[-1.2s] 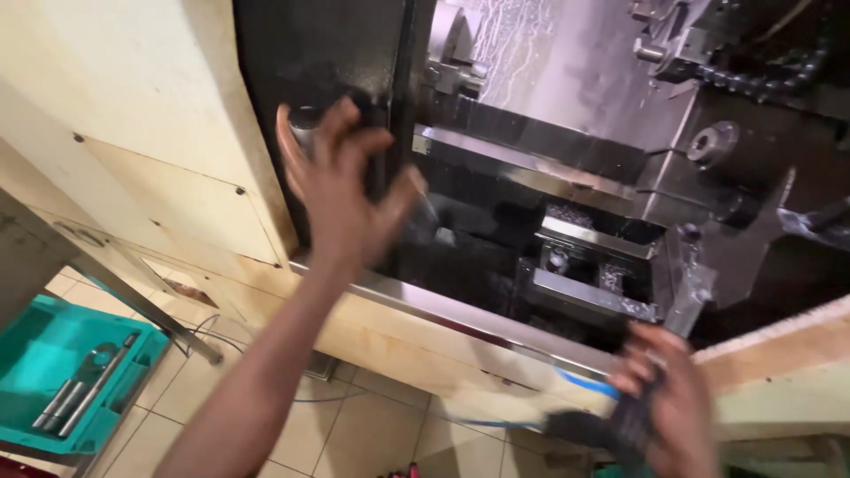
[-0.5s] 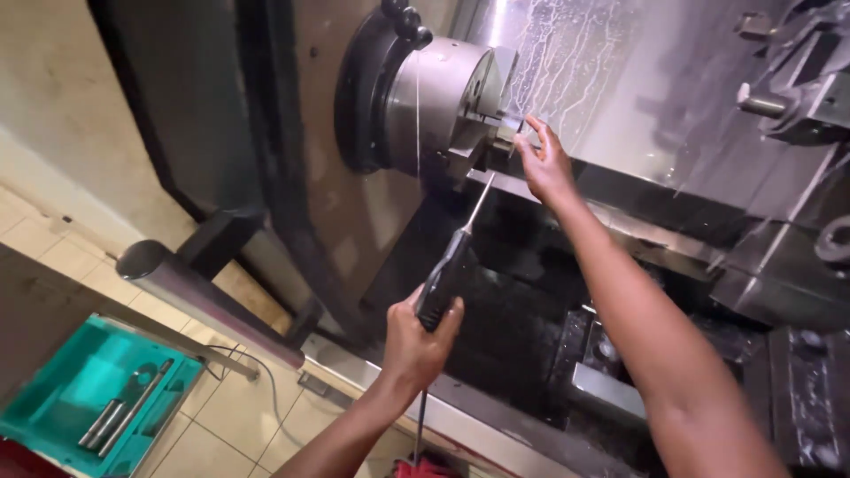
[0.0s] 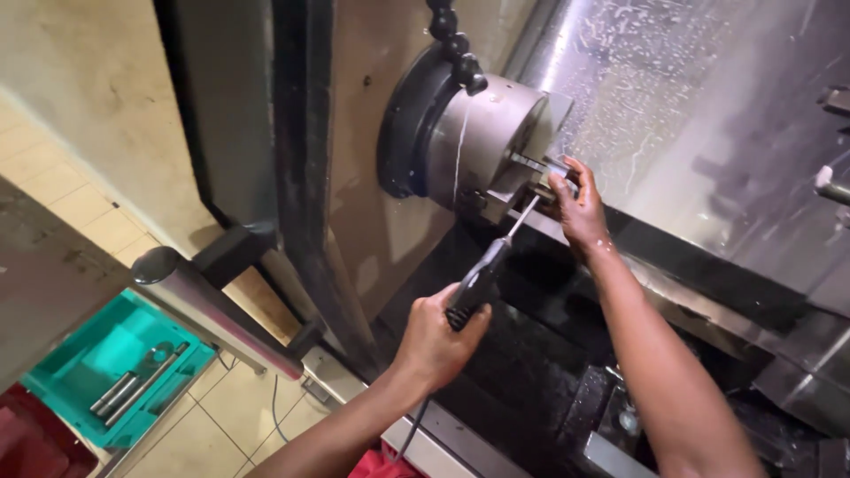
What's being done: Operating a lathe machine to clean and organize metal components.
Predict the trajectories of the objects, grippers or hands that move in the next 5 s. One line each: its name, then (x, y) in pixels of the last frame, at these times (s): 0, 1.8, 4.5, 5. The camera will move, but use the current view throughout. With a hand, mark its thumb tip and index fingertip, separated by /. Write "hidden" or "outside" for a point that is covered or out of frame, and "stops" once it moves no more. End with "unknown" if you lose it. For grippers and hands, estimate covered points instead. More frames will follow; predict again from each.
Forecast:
black air blow gun with blue trigger: (478, 281) (310, 431) hidden hidden
left hand: (486, 309)/(480, 302) (313, 448)/(356, 403) unknown

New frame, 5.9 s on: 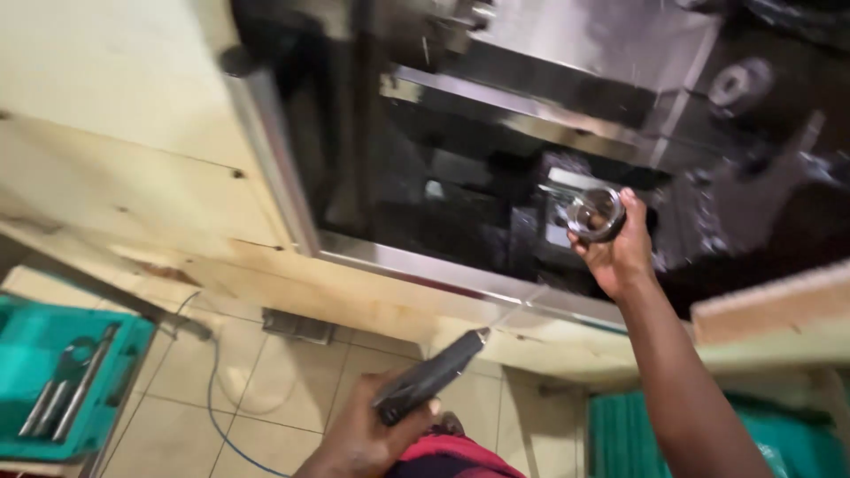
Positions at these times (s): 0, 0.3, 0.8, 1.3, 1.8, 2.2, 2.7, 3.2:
black air blow gun with blue trigger: (432, 378) (443, 321) (472, 128) (496, 21) (480, 51) (455, 99) (41, 237) (225, 182)
black sliding lathe door with steel handle: (312, 106) (312, 106) (312, 106) (312, 106) (312, 106) (312, 106) (27, 64) (206, 24)
dark steel ring blank: (596, 214) (556, 182) (526, 144) (523, 121) (512, 65) (483, 24) (480, 30) (492, 26)
left hand: (433, 409)/(436, 383) (447, 350)/(446, 327) (480, 148)/(462, 133) (503, 36)/(483, 31) (490, 65)/(468, 62) (468, 124)/(449, 90) (104, 259)/(85, 212) (263, 188)/(259, 145)
right hand: (628, 192)/(591, 199) (581, 156)/(555, 159) (545, 124)/(522, 122) (528, 139)/(525, 101) (516, 81)/(521, 54) (492, 30)/(490, 11) (485, 37)/(488, 18) (494, 37)/(496, 13)

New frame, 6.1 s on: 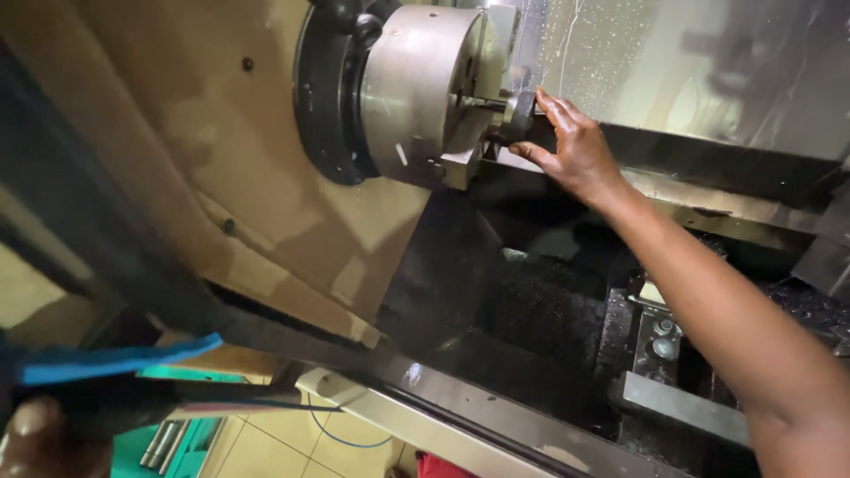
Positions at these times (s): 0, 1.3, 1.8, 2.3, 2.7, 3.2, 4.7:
black air blow gun with blue trigger: (27, 392) (117, 260) (241, 282) (365, 304) outside outside (406, 413)
black sliding lathe door with steel handle: (66, 239) (214, 164) (323, 185) (415, 203) (621, 321) outside (550, 466)
dark steel ring blank: (521, 116) (479, 150) (479, 150) hidden hidden hidden hidden
left hand: (83, 453)/(57, 445) (150, 311)/(133, 277) unknown
right hand: (511, 151)/(541, 88) outside unknown

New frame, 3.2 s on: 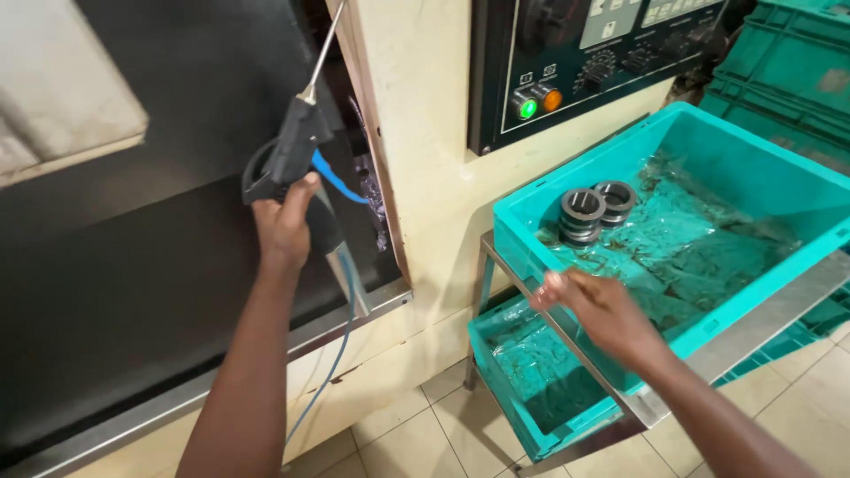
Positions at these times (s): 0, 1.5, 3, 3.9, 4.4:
black air blow gun with blue trigger: (295, 149) (163, 425) (389, 452) outside outside
black sliding lathe door with steel handle: (159, 212) (212, 319) stops
left hand: (312, 180)/(306, 156) outside outside (163, 391)/(208, 419) outside
right hand: (554, 278)/(542, 299) outside (473, 402)/(443, 399) outside outside

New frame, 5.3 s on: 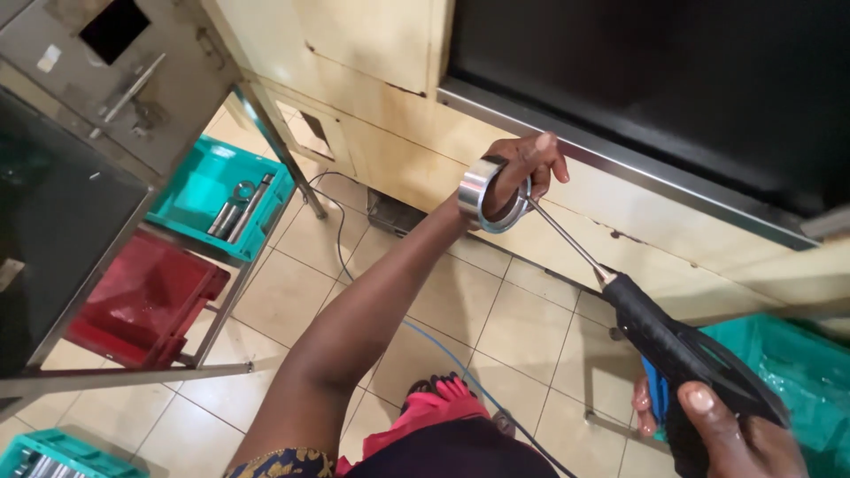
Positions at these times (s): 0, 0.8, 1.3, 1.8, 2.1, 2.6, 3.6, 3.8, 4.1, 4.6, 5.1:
black air blow gun with blue trigger: (664, 343) (818, 477) outside (746, 437) (742, 430) (760, 446) outside outside outside outside outside
shiny machined steel ring: (494, 194) (731, 294) (796, 310) (634, 256) (583, 214) (618, 188) (773, 270) (786, 286) (811, 284) (849, 278) (803, 246)
left hand: (547, 140)/(533, 192) (770, 276)/(743, 273) (788, 267)/(764, 268) (697, 226)/(678, 242) (608, 128)/(632, 165) (590, 176)/(583, 172) (697, 230)/(697, 226) (707, 215)/(684, 236) (726, 218)/(705, 236) (761, 208)/(741, 230) (750, 214)/(729, 203)
right hand: (684, 373)/(659, 343) outside/(773, 464) outside/(820, 455) outside/(746, 451) outside/(726, 457) outside/(740, 431) outside outside outside outside outside

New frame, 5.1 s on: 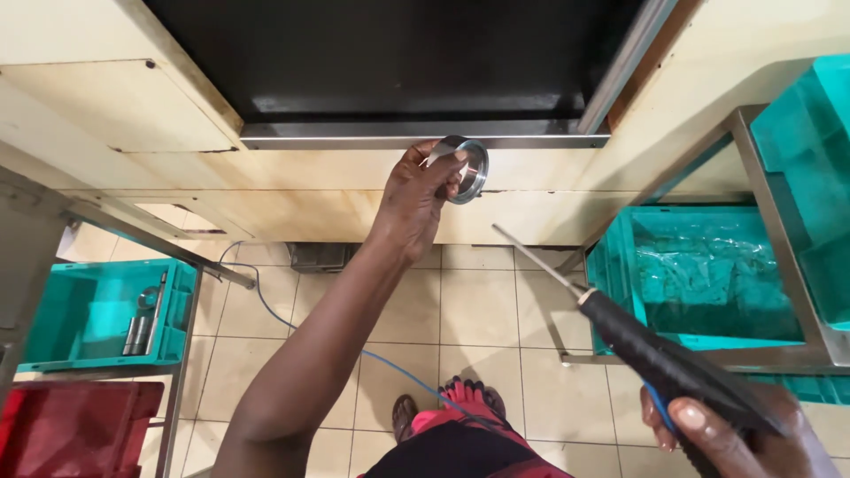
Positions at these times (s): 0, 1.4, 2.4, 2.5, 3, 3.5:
black air blow gun with blue trigger: (653, 358) (830, 280) outside stops
shiny machined steel ring: (458, 169) (488, 216) outside outside outside outside
left hand: (458, 150)/(445, 147) (468, 167)/(488, 157) outside/(532, 473) outside outside outside
right hand: (676, 396)/(666, 382) (796, 213)/(790, 210) outside/(539, 466) outside outside outside

